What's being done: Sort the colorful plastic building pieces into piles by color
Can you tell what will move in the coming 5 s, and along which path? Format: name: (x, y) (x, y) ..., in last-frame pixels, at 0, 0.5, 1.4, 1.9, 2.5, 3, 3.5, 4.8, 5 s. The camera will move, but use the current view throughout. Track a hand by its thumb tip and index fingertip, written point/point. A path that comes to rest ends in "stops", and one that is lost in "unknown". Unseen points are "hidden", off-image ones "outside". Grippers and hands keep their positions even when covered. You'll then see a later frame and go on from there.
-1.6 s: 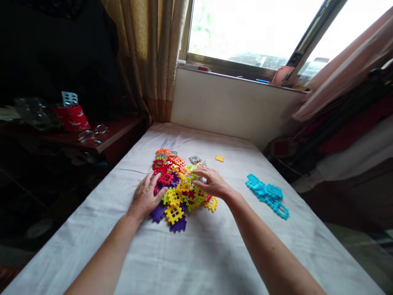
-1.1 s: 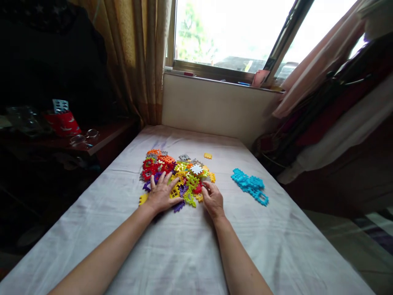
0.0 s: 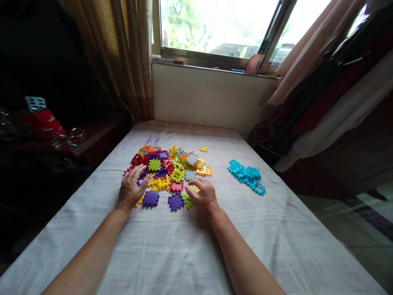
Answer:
lime green triangular piece: (187, 201) (185, 197) (217, 192) (213, 191) hidden hidden hidden hidden hidden
lime green window piece: (177, 175) (177, 175) (177, 175) (177, 190) (212, 185) (214, 187) (222, 190) stops
solid lime green square piece: hidden hidden hidden hidden hidden hidden hidden (183, 173) (192, 176)
turquoise frame piece: hidden hidden hidden hidden hidden hidden hidden (177, 166) (186, 171)
solid purple square piece: (176, 202) (176, 202) (176, 202) (168, 213) stops
solid red square piece: (177, 186) (177, 186) (177, 186) (167, 194) stops
yellow window piece: (194, 188) (181, 203) stops
left hand: (147, 177)/(146, 168) (133, 176)/(133, 170) (136, 177)/(137, 171) (137, 177)/(139, 171) stops
right hand: (187, 187)/(187, 186) (187, 202)/(183, 196) (194, 191)/(192, 188) (174, 194)/(177, 186) (217, 180)/(214, 179) (213, 188)/(211, 184) (190, 168)/(190, 161) (183, 180)/(185, 170) (193, 182)/(194, 172)

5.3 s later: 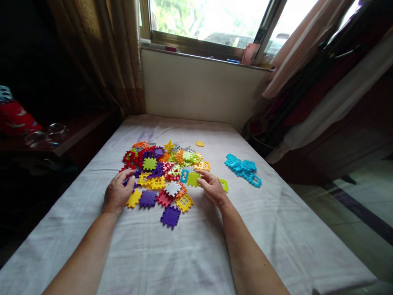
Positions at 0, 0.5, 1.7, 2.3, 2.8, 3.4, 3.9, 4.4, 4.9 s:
solid lime green square piece: (193, 179) (186, 187) (218, 185) hidden hidden hidden hidden hidden hidden
lime green toothed piece: hidden hidden (174, 170) (211, 180) (217, 190) (217, 190) hidden hidden hidden
lime green openwork piece: hidden hidden hidden hidden hidden (206, 162) (221, 182) (224, 185) (224, 185)
turquoise frame piece: (185, 175) (170, 186) (154, 175) stops
solid purple square piece: (171, 216) (171, 216) hidden hidden (153, 211) stops
ribbed purple square piece: (148, 198) (148, 198) (124, 187) stops
solid yellow square piece: (134, 198) (134, 198) (121, 199) stops
yellow window piece: (184, 202) (184, 202) (162, 193) (162, 192) (162, 195) stops
orange triangular piece: hidden hidden hidden hidden hidden hidden hidden (178, 158) (173, 174)
left hand: (133, 177)/(135, 172) (134, 176)/(136, 172) (163, 201)/(166, 196) (163, 197)/(166, 195) (160, 190)/(161, 189) (157, 188)/(159, 186) stops
right hand: (198, 180)/(193, 173) (191, 185)/(186, 179) (174, 173)/(171, 166) (210, 182)/(208, 178) (206, 176)/(204, 171) (206, 168)/(208, 161) (220, 183)/(222, 179) (187, 166)/(189, 155) (174, 175)/(173, 173)

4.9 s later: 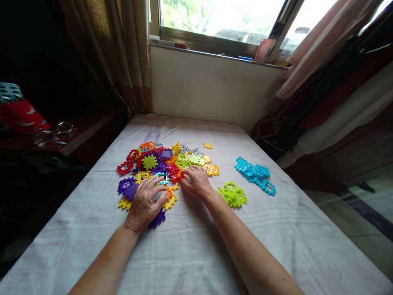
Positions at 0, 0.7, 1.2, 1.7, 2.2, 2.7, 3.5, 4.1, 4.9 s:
pile of turquoise plastic pieces: (254, 174) (254, 174) (254, 174) (254, 174) (254, 174) (254, 174) (254, 171) (243, 153) (238, 146)
lime green frame piece: (196, 159) (201, 161) (223, 188) (226, 188) (229, 188) stops
solid lime green square piece: hidden hidden (200, 162) (200, 163) (197, 166) (190, 189) (220, 185) stops
orange triangular piece: (182, 178) (179, 186) stops
right hand: (182, 178)/(181, 177) (200, 165)/(201, 157) (223, 191)/(219, 185) (202, 167)/(202, 161) (199, 171)/(199, 165) (193, 196)/(192, 188) (247, 179)/(265, 169) (229, 152)/(239, 148) (242, 145)/(251, 145)

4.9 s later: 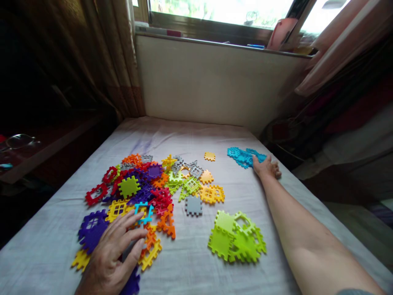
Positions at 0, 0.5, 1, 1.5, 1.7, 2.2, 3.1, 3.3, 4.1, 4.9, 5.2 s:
lime green window piece: (192, 185) (192, 185) (191, 184) (225, 192) (243, 222) hidden hidden hidden hidden hidden hidden
lime green triangular piece: (184, 194) (184, 194) (184, 194) (184, 194) (184, 194) (184, 194) (192, 204) (181, 202) (194, 196) hidden hidden
solid gray square piece: (193, 206) (193, 206) (193, 206) (193, 206) (193, 206) (193, 206) (210, 215) (201, 221) (195, 226) stops
left hand: (139, 243)/(144, 233) (142, 243)/(146, 230) (144, 241)/(151, 228) stops
right hand: (253, 155)/(264, 155) (215, 153)/(217, 147) (187, 187)/(193, 180) (224, 192)/(223, 184) (240, 221)/(236, 210) (197, 204)/(196, 195) (211, 209)/(205, 200) (204, 204)/(197, 202) (194, 205)/(194, 192) (206, 203)/(204, 199) (172, 187)/(176, 175)

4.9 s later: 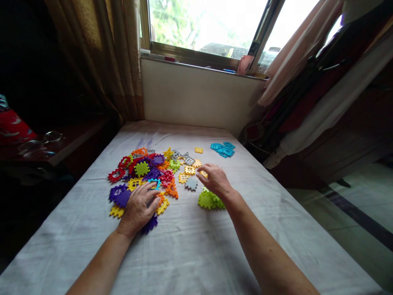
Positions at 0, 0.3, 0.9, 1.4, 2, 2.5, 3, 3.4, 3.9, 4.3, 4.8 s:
lime green square piece: (175, 166) (174, 165) (170, 168) (166, 168) (225, 183) hidden hidden hidden hidden hidden hidden
lime green toothed piece: hidden hidden hidden hidden (170, 172) (170, 172) (170, 170) (208, 193) hidden hidden hidden
pile of lime green pieces: (212, 199) (212, 199) (212, 199) (212, 199) (212, 199) (212, 199) (212, 199) (210, 197) (220, 184) (226, 186) (226, 186)
right hand: (197, 174)/(196, 173) (173, 170)/(175, 162) (169, 174)/(169, 163) (161, 171)/(165, 160) (223, 186)/(223, 179) (209, 179)/(207, 174) (168, 176)/(171, 172) (205, 194)/(204, 185) (210, 187)/(211, 180) (186, 177)/(183, 173) (165, 170)/(168, 161)

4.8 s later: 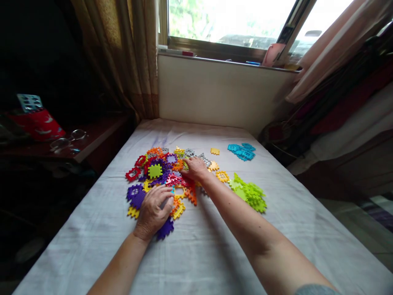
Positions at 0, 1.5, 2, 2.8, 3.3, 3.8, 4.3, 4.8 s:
lime green openwork piece: (185, 167) (200, 188) (202, 187) (235, 180) hidden hidden hidden hidden
lime green square piece: hidden (188, 158) (188, 158) (188, 158) (188, 158) (187, 156) (204, 161) (248, 186)
right hand: (180, 170)/(183, 161) (200, 196)/(205, 195) (242, 189)/(244, 185) (228, 183)/(231, 177) (217, 174)/(218, 172) (190, 160)/(189, 161) (212, 160)/(209, 160) (261, 180)/(258, 181)

